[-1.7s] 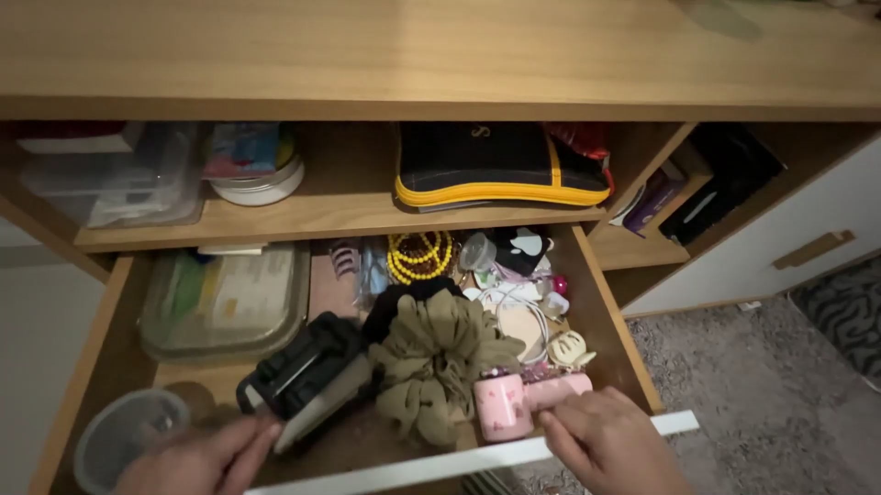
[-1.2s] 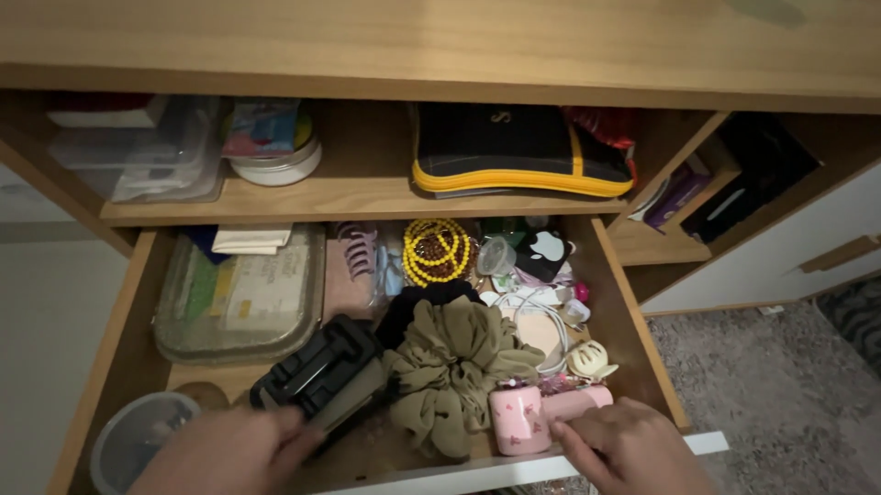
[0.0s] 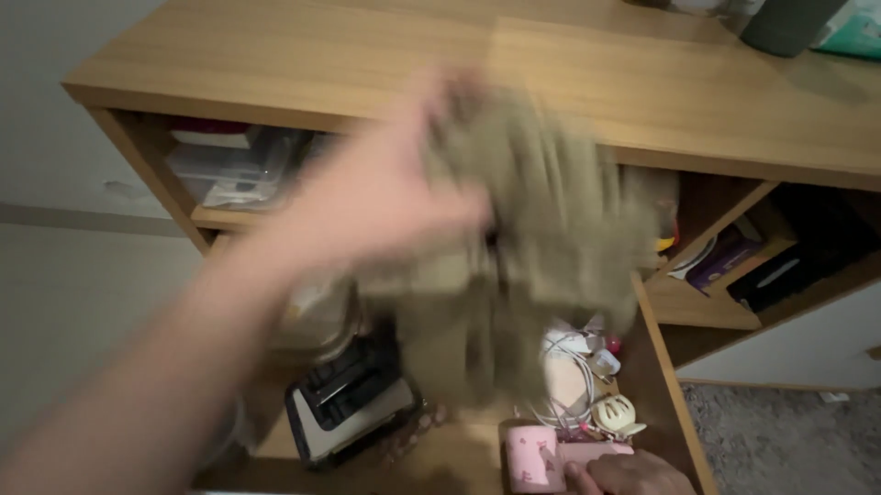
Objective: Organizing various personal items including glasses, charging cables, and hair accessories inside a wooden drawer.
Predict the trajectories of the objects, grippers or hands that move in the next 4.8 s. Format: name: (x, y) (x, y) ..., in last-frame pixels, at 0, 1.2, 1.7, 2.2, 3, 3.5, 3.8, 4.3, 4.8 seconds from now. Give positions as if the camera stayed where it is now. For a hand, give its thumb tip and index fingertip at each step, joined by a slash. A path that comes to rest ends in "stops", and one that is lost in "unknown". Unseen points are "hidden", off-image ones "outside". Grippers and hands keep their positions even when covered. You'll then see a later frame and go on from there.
olive and black scrunchies: (516, 247) (361, 82) stops
black-rimmed case: (352, 399) (349, 402) (343, 431) (319, 435) (319, 431) stops
left hand: (477, 204)/(484, 109) (365, 422)/(346, 364) (364, 478)/(400, 379) (313, 489)/(396, 422) (304, 469)/(341, 428) (349, 443)/(356, 409) (344, 442)/(352, 402) (354, 440)/(357, 413) (359, 443)/(360, 426)

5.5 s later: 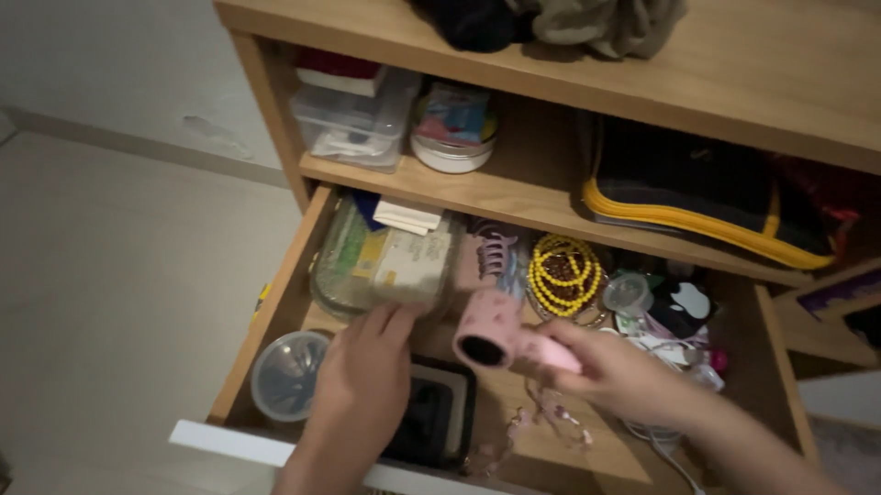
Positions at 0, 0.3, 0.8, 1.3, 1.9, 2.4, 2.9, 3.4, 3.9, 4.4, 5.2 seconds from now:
pink handheld fan with beaded strap: (509, 340) (513, 349) (520, 366) (530, 351) stops
white watch charging cable: (652, 392) (652, 392) (652, 392) (652, 392) (664, 364) (776, 328) (565, 373) (556, 368) (465, 351) (484, 355) (472, 342)
cream claw hair clip: (719, 435) (719, 435) (719, 435) (719, 435) (719, 435) (719, 435) (719, 435) (708, 435) (697, 436) (636, 390) (542, 319)
left hand: (400, 345)/(425, 308) (427, 362)/(430, 352) (438, 385)/(435, 374) (415, 391)/(417, 362) (412, 392)/(418, 358) (433, 390)/(442, 357) (591, 379)/(574, 324) (516, 339)/(520, 312) (432, 324)/(431, 299) (464, 332)/(460, 311) (446, 334)/(447, 334)
right hand: (544, 378)/(525, 359) (541, 377)/(530, 364) (557, 383)/(534, 356) (688, 380)/(676, 372) (644, 413)/(654, 397) (827, 342)/(796, 369) (566, 456)/(562, 440) (697, 422)/(681, 399) (718, 454)/(673, 397) (663, 380)/(643, 330) (523, 407)/(502, 352)

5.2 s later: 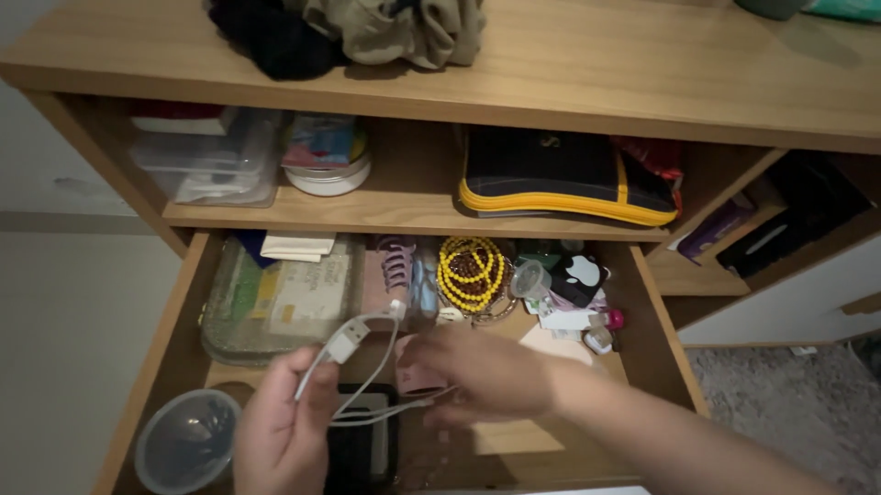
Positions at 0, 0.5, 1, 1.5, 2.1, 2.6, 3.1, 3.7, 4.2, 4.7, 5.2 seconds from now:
white watch charging cable: (361, 368) (361, 338) (415, 370) (596, 382) (549, 406) (585, 362) (587, 367) (582, 317) (602, 365) (589, 405) (591, 410)
left hand: (327, 368)/(339, 365) (252, 387)/(273, 349) (347, 310)/(380, 330) (575, 360)/(561, 398) (558, 363)/(550, 392) (558, 291)/(566, 319) (542, 317)/(552, 336) (519, 288)/(542, 315) (593, 330)/(590, 339) (571, 358)/(573, 396) (573, 426)/(590, 412)
right hand: (426, 419)/(400, 370) (435, 409)/(445, 417) (601, 364)/(591, 354) (601, 358)/(591, 357) (569, 354)/(572, 280) (570, 389)/(550, 354) (586, 373)/(575, 352) (675, 349)/(687, 332) (633, 351)/(642, 310) (597, 372)/(589, 373) (601, 378)/(593, 368)

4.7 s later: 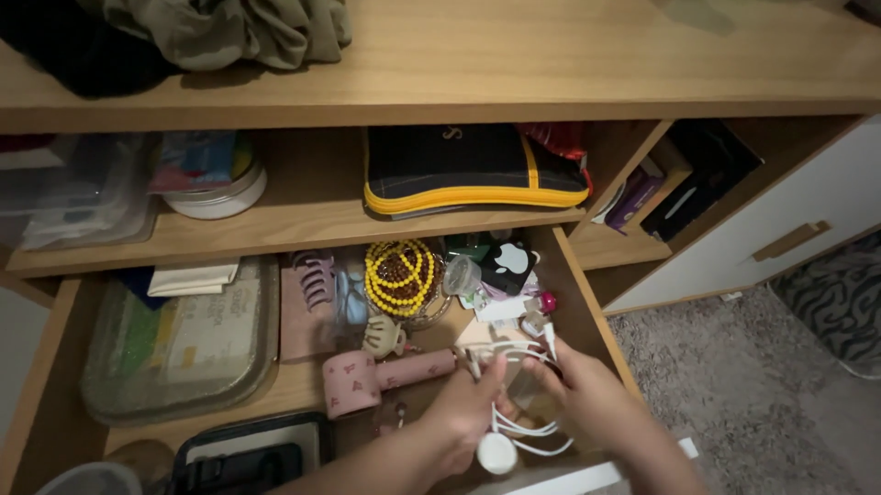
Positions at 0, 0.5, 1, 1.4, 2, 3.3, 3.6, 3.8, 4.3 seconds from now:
left hand: (502, 354)/(506, 393) (510, 423)/(527, 404) (518, 456)/(525, 464) (515, 456)/(497, 458) (155, 427)/(165, 395) (228, 432)/(234, 411) (225, 438)/(234, 414) (228, 443)/(232, 413) (237, 446)/(243, 417)
right hand: (524, 367)/(519, 368) (537, 367)/(530, 357) (529, 386)/(522, 345) (541, 368)/(510, 312) (525, 364)/(506, 327) unknown

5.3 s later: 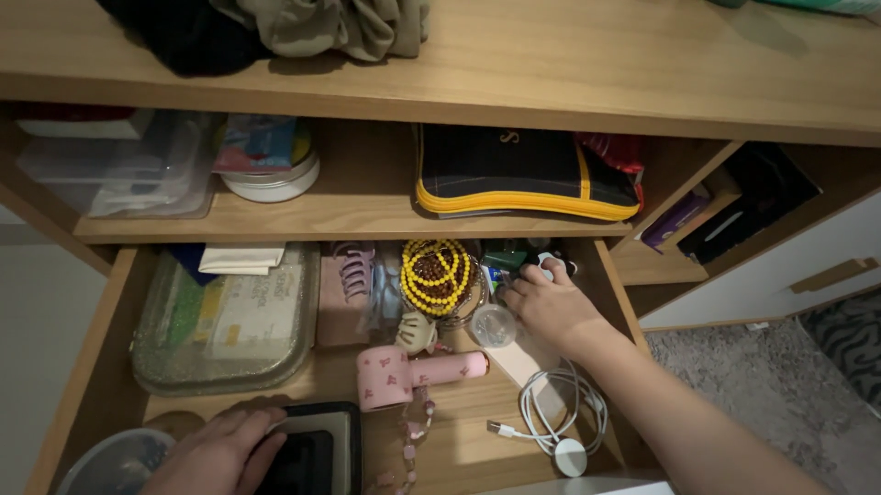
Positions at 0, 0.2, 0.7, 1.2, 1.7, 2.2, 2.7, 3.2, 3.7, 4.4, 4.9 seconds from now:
right hand: (516, 318)/(503, 295) (521, 326)/(506, 295) (511, 342)/(482, 306) (544, 291)/(542, 259) (541, 310)/(532, 266) (589, 308)/(556, 258) (575, 278)/(535, 251) (572, 291)/(537, 265) (516, 330)/(493, 302) (507, 273)/(479, 246) (510, 270)/(484, 251)

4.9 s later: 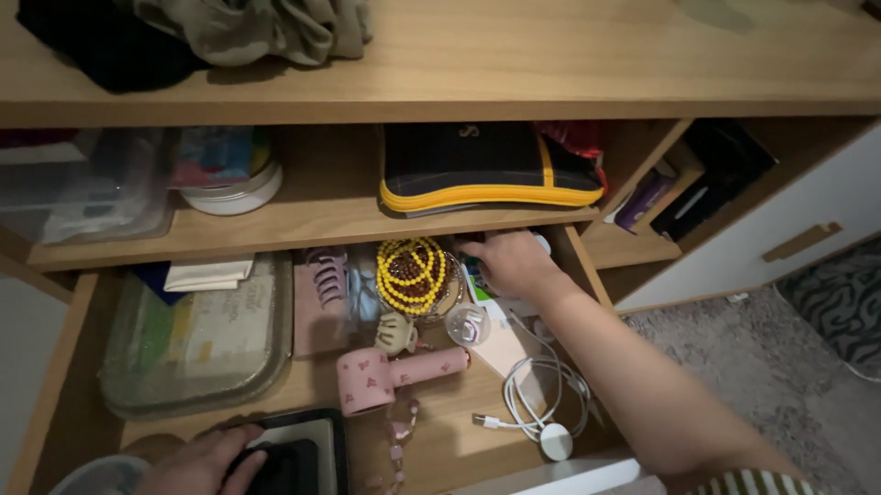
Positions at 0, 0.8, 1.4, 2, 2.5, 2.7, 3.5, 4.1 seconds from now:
pink handheld fan with beaded strap: (391, 374) (391, 374) (391, 374) (391, 374) (391, 374) (389, 379) (391, 438) (424, 442)
small magenta and white bottles: hidden (554, 304) (552, 299) (496, 358) stops
left hand: (262, 454)/(259, 426) (256, 462)/(263, 428) (262, 441)/(261, 423) (270, 460)/(266, 440) (265, 461)/(261, 454) (263, 462)/(263, 453) (282, 455)/(275, 439) (268, 457)/(265, 443)
right hand: (484, 264)/(458, 247) (545, 324)/(542, 317) (555, 321)/(549, 299) (496, 362)/(495, 344) (454, 375)/(433, 348) (439, 379)/(390, 367) (424, 452)/(424, 440) (457, 418)/(429, 425)

